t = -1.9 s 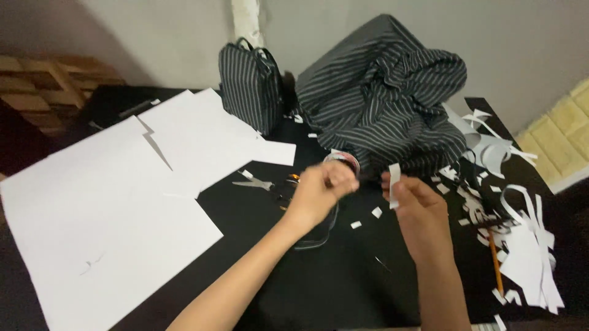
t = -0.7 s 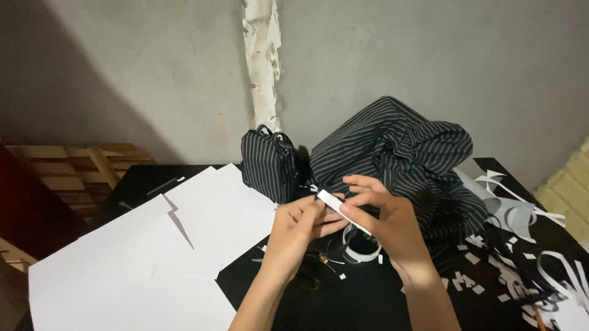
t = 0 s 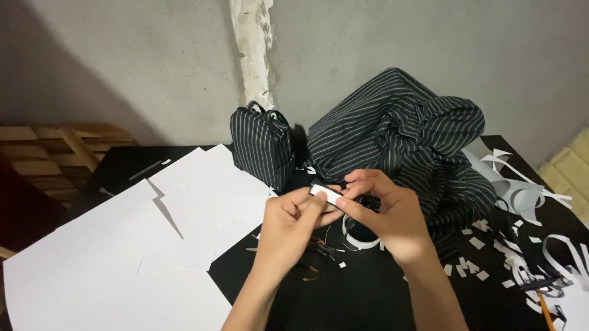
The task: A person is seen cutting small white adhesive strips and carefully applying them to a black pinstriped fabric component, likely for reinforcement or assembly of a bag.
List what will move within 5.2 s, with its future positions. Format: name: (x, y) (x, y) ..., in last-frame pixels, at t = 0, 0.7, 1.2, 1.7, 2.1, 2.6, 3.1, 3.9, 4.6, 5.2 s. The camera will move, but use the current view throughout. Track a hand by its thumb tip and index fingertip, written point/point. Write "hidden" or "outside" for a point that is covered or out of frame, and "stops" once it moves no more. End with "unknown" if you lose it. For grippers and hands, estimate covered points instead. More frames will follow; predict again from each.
long white adhesive strip: (331, 197) (327, 199) (362, 181) (391, 160) (560, 234) (468, 264) (453, 294) outside stops
long pinstriped fabric strap: (320, 186) (321, 206) (339, 213) (329, 219) (312, 275) (340, 303) stops
short pinstriped fabric scrap: hidden hidden hidden hidden hidden hidden (418, 309) outside (374, 328) (400, 306)
large black pinstriped cloth: (403, 145) (403, 145) (403, 145) (403, 145) (403, 145) (403, 145) (403, 145) (403, 145) (409, 158) (410, 154)
left hand: (326, 194)/(342, 191) (311, 195)/(315, 190) (324, 205)/(328, 198) (321, 198)/(332, 198) (311, 230)/(292, 209) (400, 274)/(396, 260) (418, 300)/(420, 304) (354, 203)/(354, 201) (348, 137)/(352, 135) (369, 134)/(376, 140)
right hand: (340, 204)/(345, 199) (334, 202)/(335, 198) (373, 181)/(363, 180) (401, 171)/(397, 174) (557, 251)/(560, 253) (469, 263)/(464, 260) (461, 304)/(452, 295) outside/(416, 325) outside (418, 309)/(416, 294)

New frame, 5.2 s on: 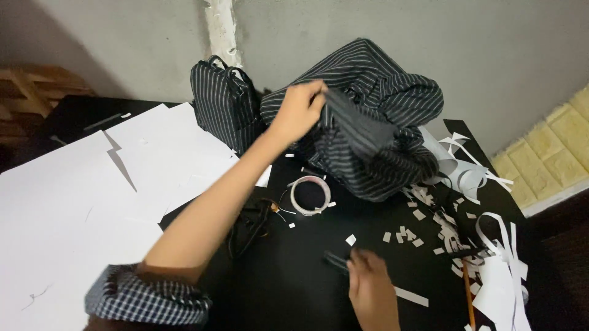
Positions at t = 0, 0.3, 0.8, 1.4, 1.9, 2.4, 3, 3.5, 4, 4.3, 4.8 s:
long pinstriped fabric strap: (241, 235) (241, 235) (243, 229) (275, 266) (188, 277) (189, 233) stops
large black pinstriped cloth: (361, 121) (362, 128) (353, 131) stops
orange and black scissors: (255, 211) (255, 211) (257, 220) (305, 232) (363, 220) (345, 252) (348, 265) (363, 258) (324, 286) (321, 296) (322, 302)
small white adhesive piece: hidden hidden (242, 198) (322, 210) (369, 177) (321, 216) (277, 253) (230, 292) outside stops
left hand: (321, 97)/(327, 103) (352, 104)/(320, 96) (271, 270)/(261, 247) (236, 281)/(257, 269) (204, 226)/(217, 181) (329, 241)/(334, 209) (323, 243)/(318, 244) (219, 296)/(215, 302) outside outside outside
right hand: (350, 264)/(352, 252) (247, 220)/(254, 208) (270, 238)/(280, 225) (309, 236)/(313, 216) (368, 235)/(376, 215) (365, 258)/(365, 239) (365, 268)/(359, 247) (387, 264)/(374, 242) (354, 286)/(346, 264) (344, 296)/(366, 277) (347, 301)/(363, 278)

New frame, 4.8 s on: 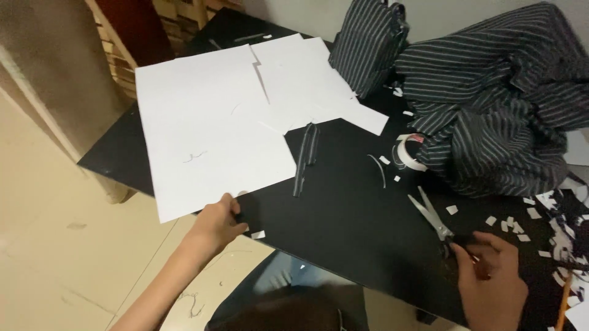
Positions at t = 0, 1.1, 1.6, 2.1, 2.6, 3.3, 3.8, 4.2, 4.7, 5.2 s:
large black pinstriped cloth: (492, 103) (516, 87) (513, 121) (479, 125) (504, 124) (490, 148) (496, 148) (491, 137) (479, 143) (482, 150)
orange and black scissors: (445, 234) (545, 137) outside (539, 208) (531, 180) outside (542, 256) (521, 177) (556, 210) (443, 186)
left hand: (243, 227)/(235, 214) (552, 80)/(522, 96) (452, 177)/(473, 204) (565, 112)/(532, 101) outside (418, 171)/(411, 175) (452, 175)/(456, 149) (500, 51)/(455, 74) (401, 90)/(392, 84) (414, 123)/(406, 127)
right hand: (454, 249)/(480, 235) (505, 134)/(505, 149) outside (512, 222)/(515, 221) (516, 200)/(530, 215) outside/(586, 303) (464, 229)/(479, 225) (496, 166)/(518, 177) (533, 208)/(508, 212) (451, 186)/(425, 227)

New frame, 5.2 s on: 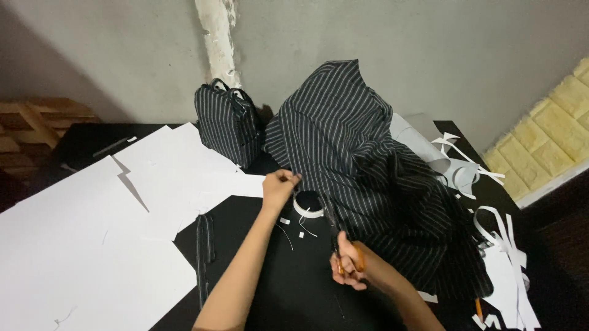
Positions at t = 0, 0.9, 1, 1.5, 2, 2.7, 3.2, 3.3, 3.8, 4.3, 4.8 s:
orange and black scissors: (336, 232) (319, 216) (320, 216) (317, 213) (318, 214) (313, 200) (313, 198) (312, 194) (310, 180) (307, 179) (305, 185)
right hand: (341, 230)/(338, 277) (318, 214)/(319, 243) (320, 216)/(320, 244) (312, 218)/(322, 241) (312, 221)/(321, 243) (311, 197)/(316, 227) (308, 198)/(315, 224) (309, 193)/(314, 222) (309, 175)/(308, 209) (304, 180)/(309, 211) (308, 190)/(309, 212)

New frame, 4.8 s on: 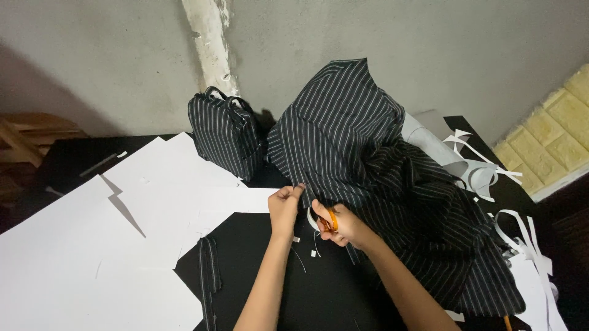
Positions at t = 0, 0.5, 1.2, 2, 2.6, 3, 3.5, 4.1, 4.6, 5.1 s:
large black pinstriped cloth: (373, 180) (372, 179) (376, 181) (375, 179) (373, 177) (365, 166) (358, 164) (356, 164) stops
orange and black scissors: (314, 199) (314, 197) (310, 180) (305, 170) (310, 163) (309, 145) (309, 139) (313, 143) (311, 145) (320, 176)
left hand: (301, 189)/(302, 196) (301, 188)/(302, 196) (299, 186)/(300, 194) (298, 188)/(299, 194) (290, 150)/(291, 158) (282, 146)/(286, 156) (284, 145)/(286, 149) (287, 145)/(289, 148) (288, 147)/(290, 149) (260, 137)/(266, 144)
right hand: (317, 204)/(320, 227) (308, 200)/(320, 226) (302, 179)/(308, 213) (299, 167)/(308, 199) (307, 166)/(323, 195) (306, 155)/(341, 162) (310, 151)/(336, 149) (321, 157)/(341, 153) (317, 159)/(339, 156) (327, 191)/(342, 189)

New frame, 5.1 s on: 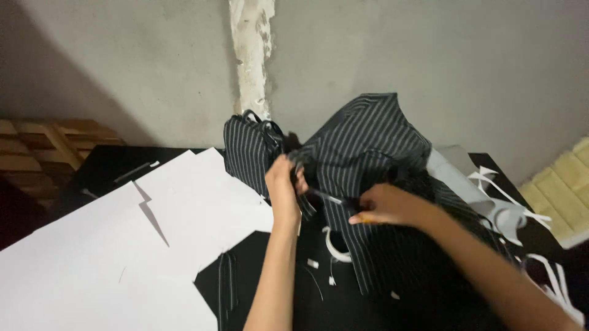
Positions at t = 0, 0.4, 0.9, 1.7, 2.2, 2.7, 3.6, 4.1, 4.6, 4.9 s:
large black pinstriped cloth: (385, 193) (413, 234) stops
orange and black scissors: (348, 204) (341, 240) (350, 255) (342, 257) stops
wide pinstriped fabric strip: (304, 198) (334, 222) (314, 271) hidden hidden outside outside outside outside outside
left hand: (294, 162)/(299, 169) (335, 224)/(330, 228) (356, 314)/(363, 307) (304, 309)/(315, 292) outside outside outside outside outside outside
right hand: (354, 220)/(369, 220) (351, 262)/(352, 259) (376, 319)/(380, 324) outside outside outside outside outside outside outside

